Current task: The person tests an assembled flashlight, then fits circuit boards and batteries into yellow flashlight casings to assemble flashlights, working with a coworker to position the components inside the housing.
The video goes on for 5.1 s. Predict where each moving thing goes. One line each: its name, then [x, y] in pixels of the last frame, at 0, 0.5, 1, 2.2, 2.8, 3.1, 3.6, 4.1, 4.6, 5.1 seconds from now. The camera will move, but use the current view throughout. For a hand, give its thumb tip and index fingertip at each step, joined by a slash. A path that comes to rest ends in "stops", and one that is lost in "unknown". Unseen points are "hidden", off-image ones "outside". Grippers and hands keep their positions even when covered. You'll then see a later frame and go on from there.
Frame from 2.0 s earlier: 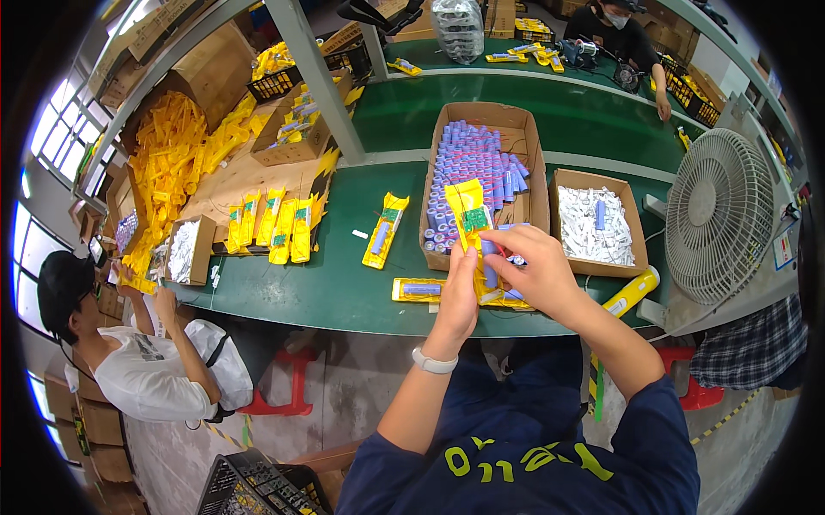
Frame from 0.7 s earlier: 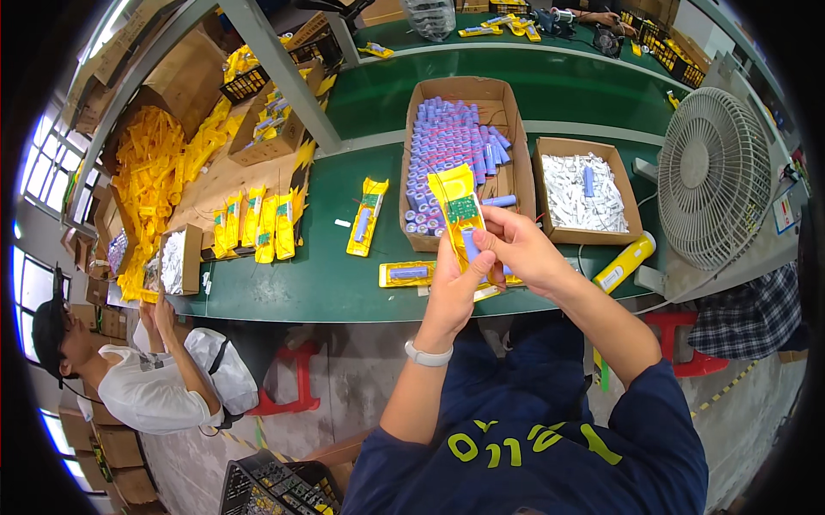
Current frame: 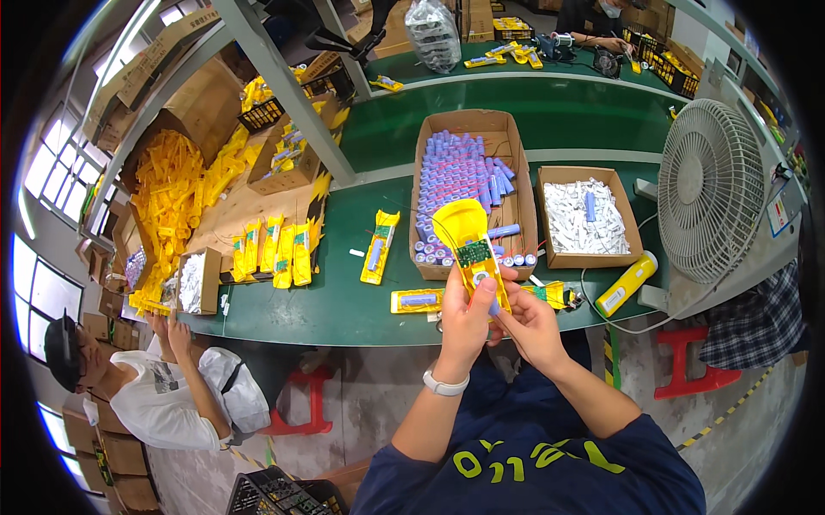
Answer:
yellow flashlight casing with circuit board: [476, 260] [469, 270] [474, 262] [471, 282] [465, 283] [457, 284] [466, 286] [518, 218] [521, 118] [537, 109]
purple cylindrical battery: [489, 294] [486, 306] [490, 285] [489, 306] [481, 306] [471, 311] [490, 320] [534, 240] [525, 120] [541, 111]
left hand: [491, 279]/[488, 260] [480, 288]/[486, 274] [508, 296]/[494, 266] [485, 299]/[479, 279] [483, 308]/[470, 271] [476, 311]/[461, 273] [495, 320]/[476, 286] [441, 303]/[439, 278] [344, 321]/[345, 313] [346, 274]/[340, 266]
right hand: [496, 311]/[493, 308] [496, 327]/[490, 312] [505, 315]/[501, 310] [501, 325]/[503, 323] [509, 325]/[511, 306] [497, 336]/[500, 314] [504, 331]/[501, 320] [556, 273]/[551, 276] [537, 127]/[537, 131] [549, 119]/[552, 125]

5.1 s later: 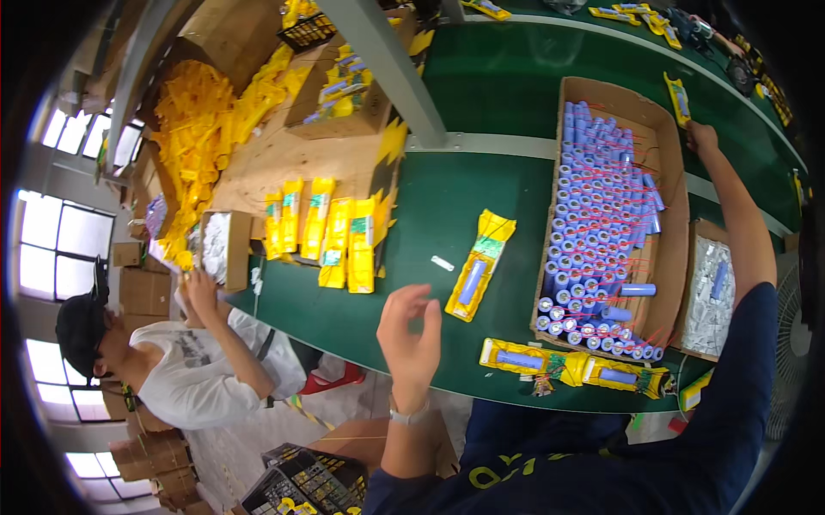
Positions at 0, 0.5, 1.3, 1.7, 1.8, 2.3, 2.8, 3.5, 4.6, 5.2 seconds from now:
yellow flashlight casing with circuit board: [677, 100] [706, 117] stops
purple cylindrical battery: [682, 107] [709, 122] stops
yellow flashlight casing with circuit board: [362, 245] [362, 246] [538, 414] [567, 427] [571, 427] [572, 414] [574, 403] [592, 390] [582, 399] [584, 393]
left hand: [433, 304]/[426, 292] [380, 272]/[350, 272] [537, 430]/[493, 433] [570, 447]/[544, 408] [571, 448]/[552, 401] [569, 444]/[560, 399] [563, 447]/[564, 392] [568, 431]/[572, 376] [567, 436]/[570, 381] [570, 428]/[573, 372]
right hand: [690, 121]/[691, 129] [718, 126]/[712, 126] [521, 447]/[523, 434] [550, 453]/[555, 446] [558, 453]/[563, 444] [561, 436]/[569, 428] [564, 428]/[573, 397] [573, 416]/[582, 410] [576, 416]/[584, 411] [586, 411]/[591, 403]

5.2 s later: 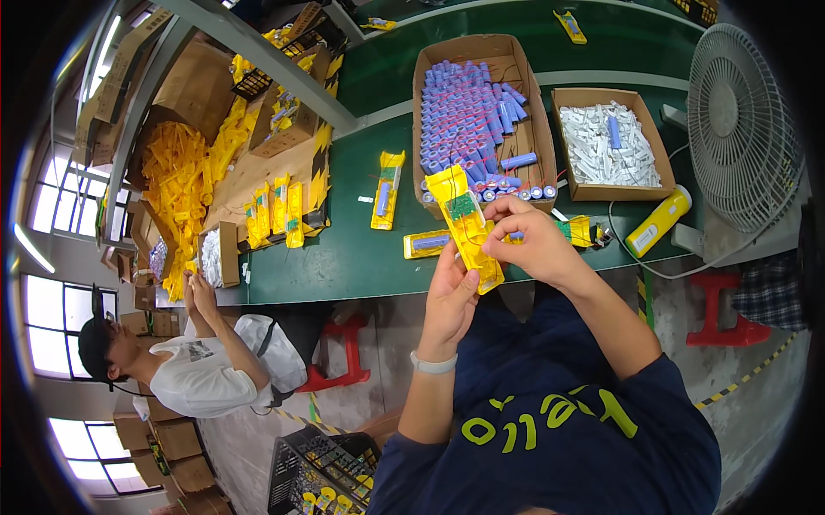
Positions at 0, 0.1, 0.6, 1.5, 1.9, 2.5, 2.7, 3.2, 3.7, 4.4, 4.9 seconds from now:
yellow flashlight casing with circuit board: [467, 227] [466, 226] [469, 226] [478, 227] [481, 228] [487, 229] [486, 225] [476, 203] [475, 195] [459, 184] [460, 186]
small white plastic piece: hidden hidden hidden hidden hidden hidden hidden hidden hidden [625, 195] [549, 236]
right hand: [488, 251]/[493, 247] [487, 251]/[493, 247] [492, 247]/[495, 246] [487, 253]/[492, 247] [492, 254]/[500, 245] [498, 248]/[505, 237] [511, 244]/[514, 234] [601, 155]/[599, 148] [601, 148]/[598, 143] [633, 185]/[633, 177] [564, 230]/[561, 214]

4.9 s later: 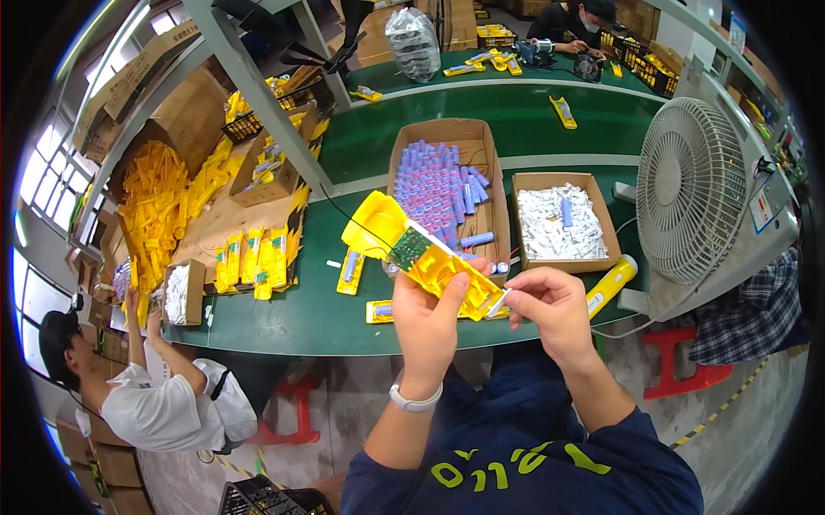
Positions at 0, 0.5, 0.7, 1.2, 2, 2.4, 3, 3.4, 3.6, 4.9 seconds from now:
yellow flashlight casing with circuit board: [424, 259] [420, 263] [420, 262] [421, 258] [422, 261] [423, 261] [424, 259] [423, 263] [415, 272] [401, 266]
small white plastic piece: [498, 304] [479, 301] [481, 300] [483, 297] [486, 299] [484, 296] [486, 295] [480, 301] [477, 302] [449, 312]
purple cylindrical battery: [477, 239] [477, 239] [477, 239] [477, 239] [477, 239] [477, 239] [477, 239] [477, 239] [477, 239] [493, 226]
left hand: [464, 274]/[446, 252] [459, 272]/[440, 250] [458, 271]/[439, 249] [460, 270]/[439, 250] [458, 272]/[439, 253] [458, 272]/[439, 253] [460, 271]/[441, 252] [454, 274]/[438, 257] [444, 282]/[428, 266] [429, 279]/[415, 262]
right hand: [511, 298]/[509, 285] [489, 299]/[489, 288] [491, 297]/[492, 286] [489, 296]/[493, 278] [483, 298]/[486, 279] [479, 299]/[482, 282] [479, 297]/[482, 281] [475, 299]/[469, 297] [467, 304]/[464, 303] [508, 233]/[492, 231]

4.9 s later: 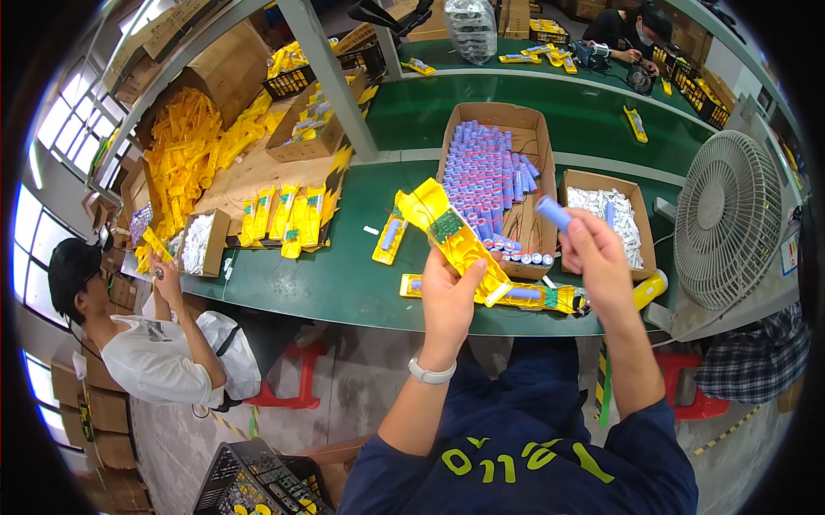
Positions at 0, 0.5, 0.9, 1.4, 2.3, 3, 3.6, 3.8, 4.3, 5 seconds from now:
yellow flashlight casing with circuit board: [455, 241] [466, 235] [465, 235] [478, 237] [492, 236] [476, 244] [485, 256] [486, 258] [491, 253] [499, 251]
purple cylindrical battery: [557, 215] [492, 265] [486, 261] [497, 254] [504, 269] [492, 271] [501, 289] [500, 291] [504, 282] [508, 283]
left hand: [483, 259]/[469, 239] [493, 258]/[484, 236] [486, 257]/[481, 237] [477, 253]/[488, 237] [485, 253]/[496, 232] [477, 255]/[488, 240] [488, 268]/[499, 259] [494, 272]/[502, 257] [484, 270]/[484, 248] [487, 267]/[486, 264]
right hand: [571, 226]/[554, 221] [499, 286]/[508, 268] [497, 290]/[502, 266] [503, 278]/[508, 254] [509, 255]/[505, 233] [515, 308]/[511, 291] [510, 311]/[504, 301] [510, 314]/[503, 302] [516, 308]/[503, 300] [519, 307]/[508, 297]

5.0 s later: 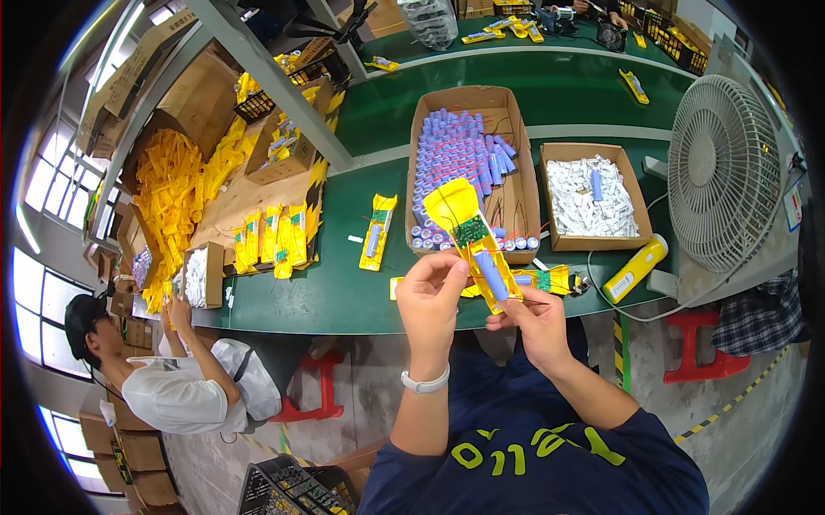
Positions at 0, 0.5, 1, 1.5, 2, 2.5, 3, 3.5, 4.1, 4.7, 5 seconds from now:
yellow flashlight casing with circuit board: [476, 245] [472, 247] [470, 258] [472, 247] [464, 253] [466, 255] [472, 249] [520, 132] [555, 87] [542, 80] [542, 80]
purple cylindrical battery: [491, 276] [486, 271] [484, 277] [489, 270] [480, 273] [481, 276] [490, 272] [534, 147] [560, 89] [545, 83] [545, 83]
yellow flashlight casing with circuit board: [297, 236] [297, 236] [297, 236] [297, 236] [297, 236] [297, 236] [297, 236] [297, 236] [297, 236] [298, 228] [311, 227]
left hand: [463, 265]/[462, 261] [462, 254]/[448, 243] [464, 260]/[466, 261] [481, 274]/[472, 251] [499, 285]/[476, 251] [500, 294]/[472, 248] [477, 279]/[465, 245] [409, 273]/[411, 257] [336, 283]/[338, 280] [309, 250]/[290, 250] [320, 248]/[300, 249]
right hand: [506, 299]/[494, 289] [504, 301]/[494, 291] [506, 298]/[496, 285] [511, 294]/[500, 285] [505, 299]/[495, 291] [507, 296]/[500, 286] [511, 293]/[501, 284] [557, 179]/[553, 187] [565, 96]/[563, 101] [555, 86]/[558, 96] [546, 97]/[549, 92]

